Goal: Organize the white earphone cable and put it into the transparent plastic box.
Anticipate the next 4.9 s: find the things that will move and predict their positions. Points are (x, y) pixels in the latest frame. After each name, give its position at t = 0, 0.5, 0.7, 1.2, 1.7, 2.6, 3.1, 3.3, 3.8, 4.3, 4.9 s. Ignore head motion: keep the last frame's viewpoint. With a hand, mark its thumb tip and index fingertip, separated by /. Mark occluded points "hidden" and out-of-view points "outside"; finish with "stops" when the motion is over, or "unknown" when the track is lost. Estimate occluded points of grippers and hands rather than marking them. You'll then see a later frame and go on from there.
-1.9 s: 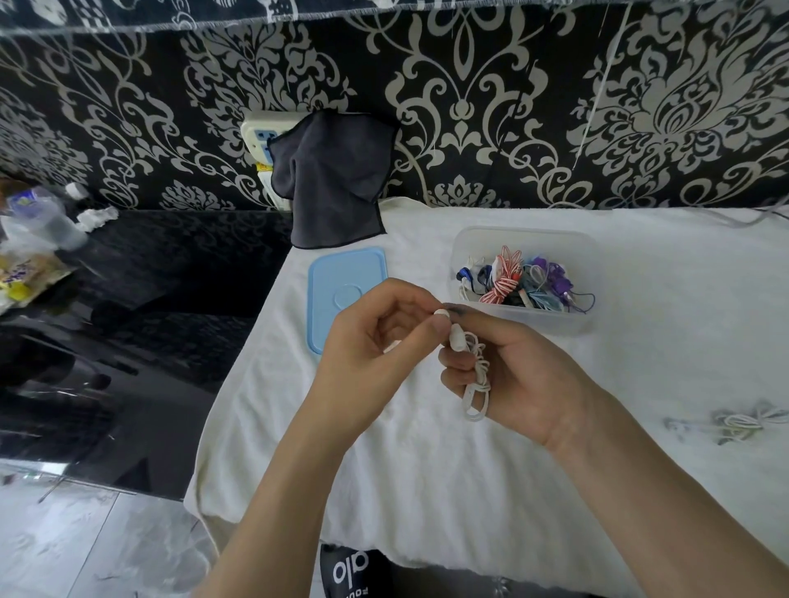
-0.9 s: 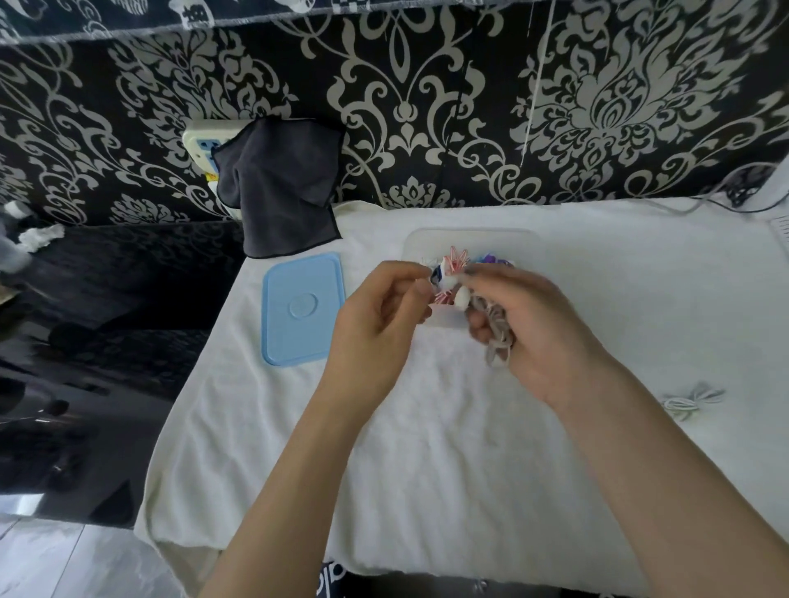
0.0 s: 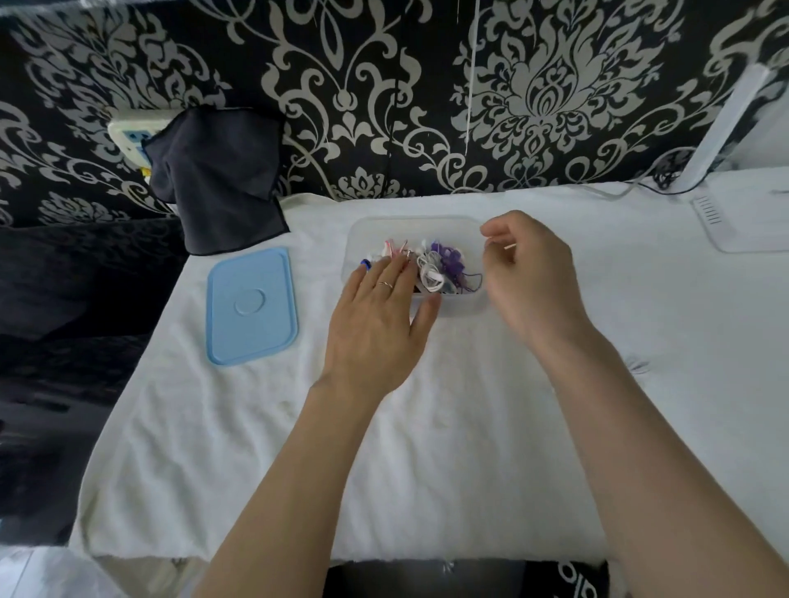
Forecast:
white earphone cable: (635, 366) (635, 366) (581, 410) (383, 431) (358, 428) (346, 403) (340, 405) (340, 405) (334, 396) (344, 403) (325, 414)
left hand: (430, 294)/(409, 272) (425, 320)/(414, 274) (401, 341)/(394, 299) (314, 427)/(323, 371) (280, 433)/(286, 410) (318, 381)/(313, 375) (321, 378)/(321, 368) (323, 378)/(324, 367) (323, 374)/(332, 361) (322, 364)/(332, 357) (324, 360)/(334, 351)
right hand: (498, 243)/(484, 227) (577, 367)/(575, 380) (565, 392)/(576, 410) (417, 398)/(399, 394) (385, 399)/(360, 389) (361, 364)/(353, 347) (353, 352)/(329, 346) (356, 348)/(331, 349) (352, 351)/(344, 351) (353, 348)/(350, 349) (346, 351)/(347, 351)

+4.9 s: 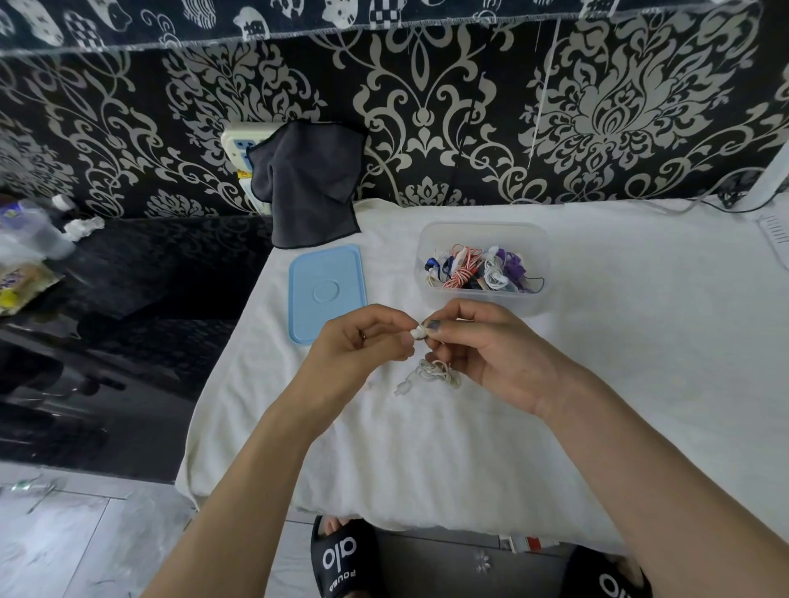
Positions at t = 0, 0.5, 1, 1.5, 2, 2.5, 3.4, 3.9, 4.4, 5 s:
white earphone cable: (432, 369) (428, 369) (428, 367) (444, 356) (448, 349) (428, 374) (436, 376) (432, 373) stops
left hand: (405, 339)/(414, 332) (404, 337)/(409, 329) (401, 320)/(412, 321) (428, 369)/(429, 368) (418, 366)/(422, 363) (407, 356)/(413, 346) (370, 367)/(373, 352) (370, 370)/(374, 371) (395, 353)/(394, 346) (394, 349)/(401, 337)
right hand: (425, 332)/(427, 332) (422, 332)/(423, 332) (422, 324)/(424, 323) (440, 307)/(440, 303) (447, 303)/(445, 297) (418, 349)/(406, 343) (411, 348)/(410, 337) (417, 338)/(411, 334) (420, 345)/(410, 335) (418, 338)/(414, 335)

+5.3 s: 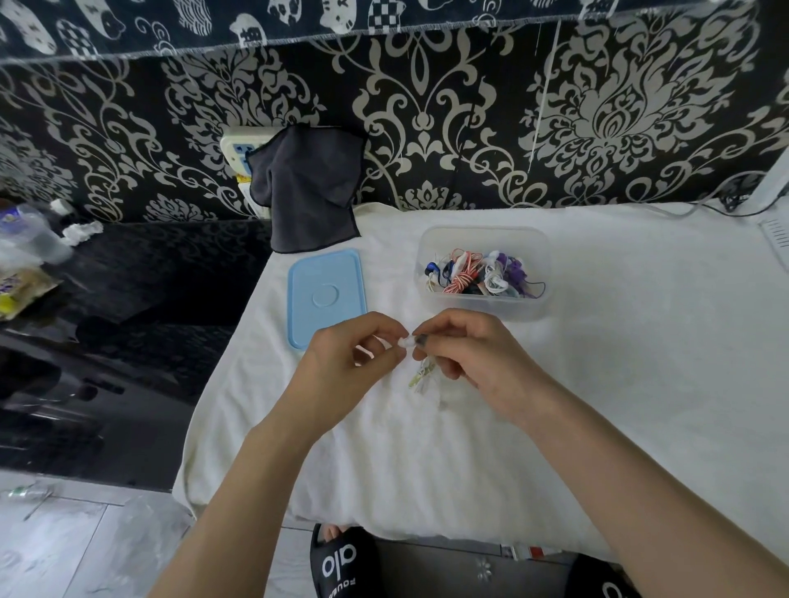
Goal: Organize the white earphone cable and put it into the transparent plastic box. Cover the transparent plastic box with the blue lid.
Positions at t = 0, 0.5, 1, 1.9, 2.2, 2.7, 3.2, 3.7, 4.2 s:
white earphone cable: (424, 370) (420, 378) (418, 377) (437, 344) (441, 294) (505, 264) (459, 260) stops
blue plastic lid: (325, 297) (325, 297) (325, 297) (325, 297) (325, 297) (325, 297) (330, 294) (329, 298) (464, 195)
left hand: (399, 348)/(407, 342) (406, 350)/(408, 340) (413, 345)/(415, 337) (438, 356)/(438, 353) (439, 302)/(445, 305) (468, 265)/(479, 256) (358, 273)/(330, 252) (336, 314)/(289, 310) (406, 216)/(421, 206)
right hand: (424, 343)/(415, 342) (422, 345)/(413, 339) (422, 340)/(418, 335) (440, 309)/(444, 303) (477, 284)/(472, 279) (524, 258)/(500, 225) (471, 262)/(451, 235) (370, 295)/(369, 269) (507, 149)/(494, 163)

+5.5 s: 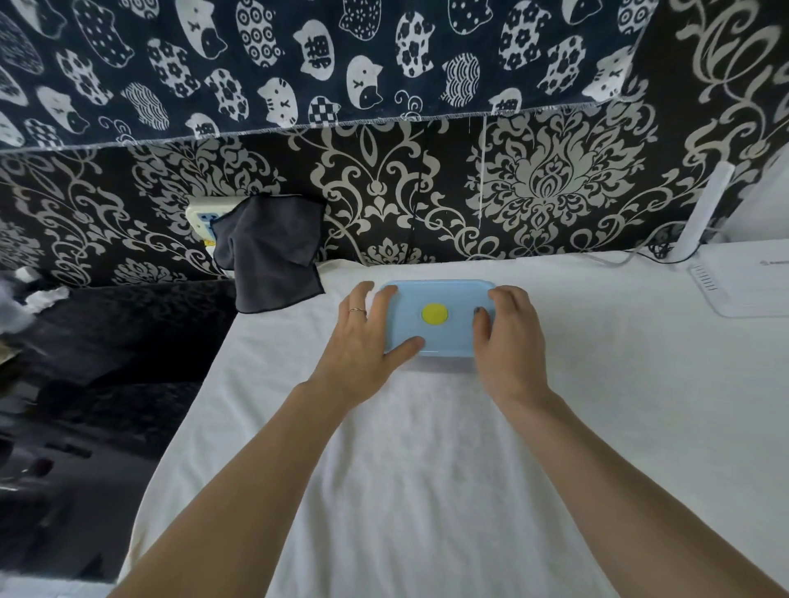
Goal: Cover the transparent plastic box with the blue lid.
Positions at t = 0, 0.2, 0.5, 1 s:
left hand: (420, 338)/(392, 291) (417, 333)/(386, 290) (399, 322)/(373, 293) (392, 323)/(370, 293)

